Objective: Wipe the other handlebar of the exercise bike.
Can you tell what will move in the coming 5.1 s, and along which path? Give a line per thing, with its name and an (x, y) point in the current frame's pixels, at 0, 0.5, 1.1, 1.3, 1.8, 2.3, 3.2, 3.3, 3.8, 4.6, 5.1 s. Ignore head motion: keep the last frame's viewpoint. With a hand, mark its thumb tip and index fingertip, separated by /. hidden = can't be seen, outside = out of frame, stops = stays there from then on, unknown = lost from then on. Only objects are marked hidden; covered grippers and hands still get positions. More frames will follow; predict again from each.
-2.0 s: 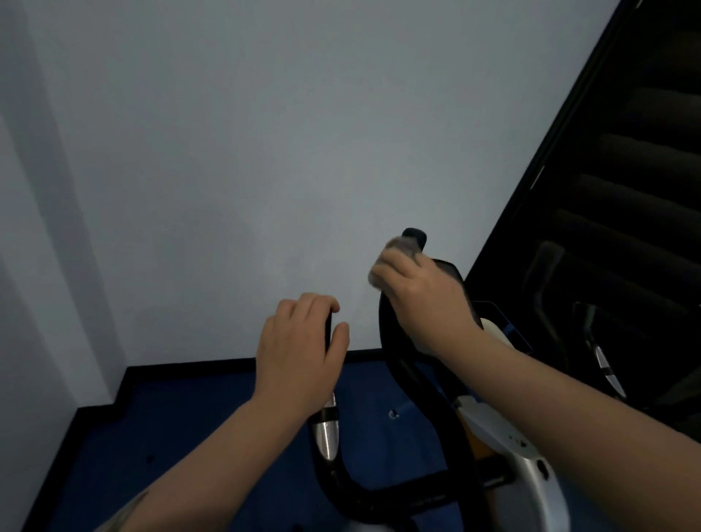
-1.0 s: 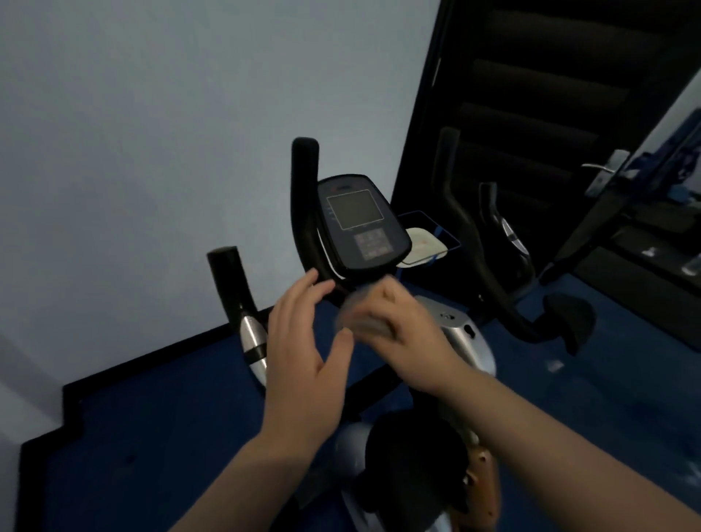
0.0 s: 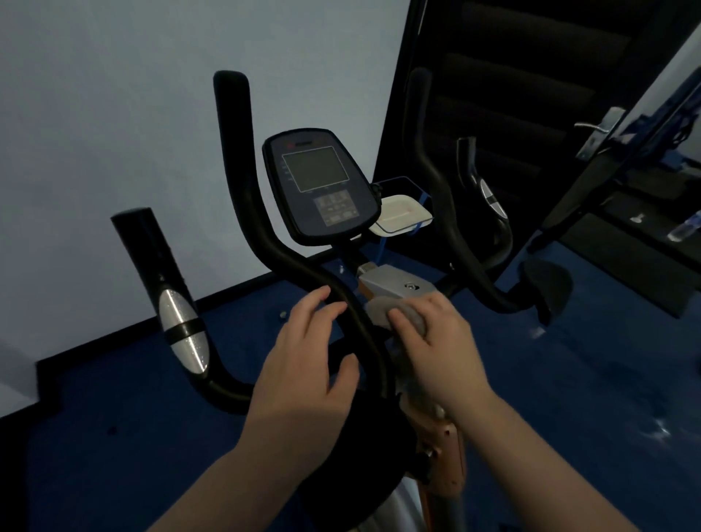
gray rag: (390, 313) (379, 309) (323, 352) (295, 370) (269, 389) (226, 383) (152, 331) (133, 274) (103, 254) (157, 336) (205, 376)
left hand: (357, 348)/(353, 294) (349, 344)/(351, 299) (196, 366)/(221, 342) (207, 358)/(226, 334) (206, 360)/(222, 334) (110, 268)/(119, 225) (85, 236)/(135, 203) (76, 230)/(125, 196) (28, 220)/(77, 194) (120, 255)/(175, 243) (195, 283)/(186, 302)
right hand: (391, 308)/(386, 307) (376, 311)/(368, 302) (337, 368)/(310, 361) (296, 374)/(261, 363) (256, 404)/(234, 378) (240, 391)/(239, 402) (171, 264)/(190, 264) (156, 215)/(164, 224) (106, 225)/(105, 199) (149, 313)/(191, 306) (198, 372)/(260, 345)

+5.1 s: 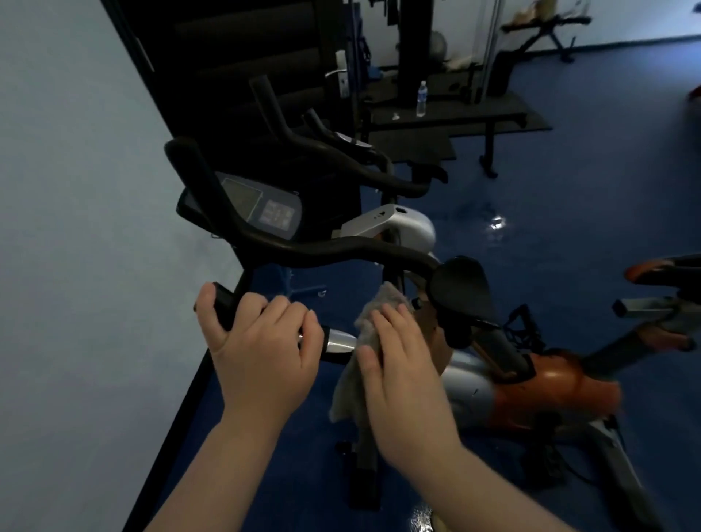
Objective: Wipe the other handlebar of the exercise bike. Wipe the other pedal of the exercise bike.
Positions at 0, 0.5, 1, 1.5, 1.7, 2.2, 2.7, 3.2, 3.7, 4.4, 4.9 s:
gray rag: (364, 346) (379, 310) (369, 322) (309, 380) (334, 368) (277, 369) (251, 347) (360, 377) (384, 328) outside outside
left hand: (297, 301)/(293, 330) (297, 300)/(292, 330) (294, 300)/(293, 330) (231, 316)/(221, 276) (227, 319)/(214, 275) (202, 334)/(191, 290) (209, 326)/(198, 281) (333, 324)/(334, 296) (380, 371)/(366, 326) (672, 490)/(666, 475) outside
right hand: (362, 342)/(371, 297) (376, 282)/(405, 272) (363, 316)/(379, 287) (310, 357)/(308, 316) (319, 352)/(324, 329) (262, 290)/(254, 305) (230, 288)/(214, 282) (347, 337)/(350, 333) (399, 358)/(394, 327) outside outside

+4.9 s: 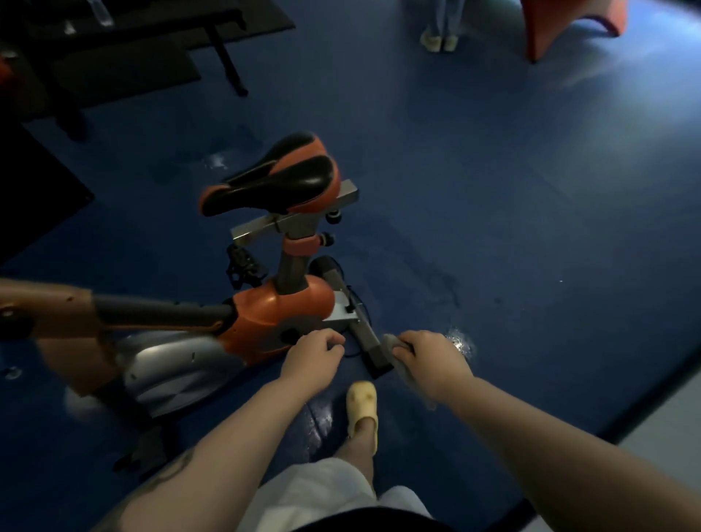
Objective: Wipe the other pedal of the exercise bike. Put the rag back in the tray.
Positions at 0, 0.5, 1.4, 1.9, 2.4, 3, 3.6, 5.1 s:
gray rag: (399, 360) (442, 258) (424, 117) (342, 96) (272, 72) (196, 80) (88, 98) outside
left hand: (341, 345)/(346, 339) (390, 259)/(394, 261) (381, 134)/(380, 135) (315, 124)/(313, 127) (261, 95)/(259, 99) (191, 106)/(186, 112) (77, 127)/(74, 132) outside
right hand: (395, 345)/(405, 359) (442, 246)/(449, 260) (418, 104)/(420, 114) (333, 88)/(337, 96) (261, 65)/(263, 72) (181, 76)/(186, 84) (74, 93)/(78, 100) outside

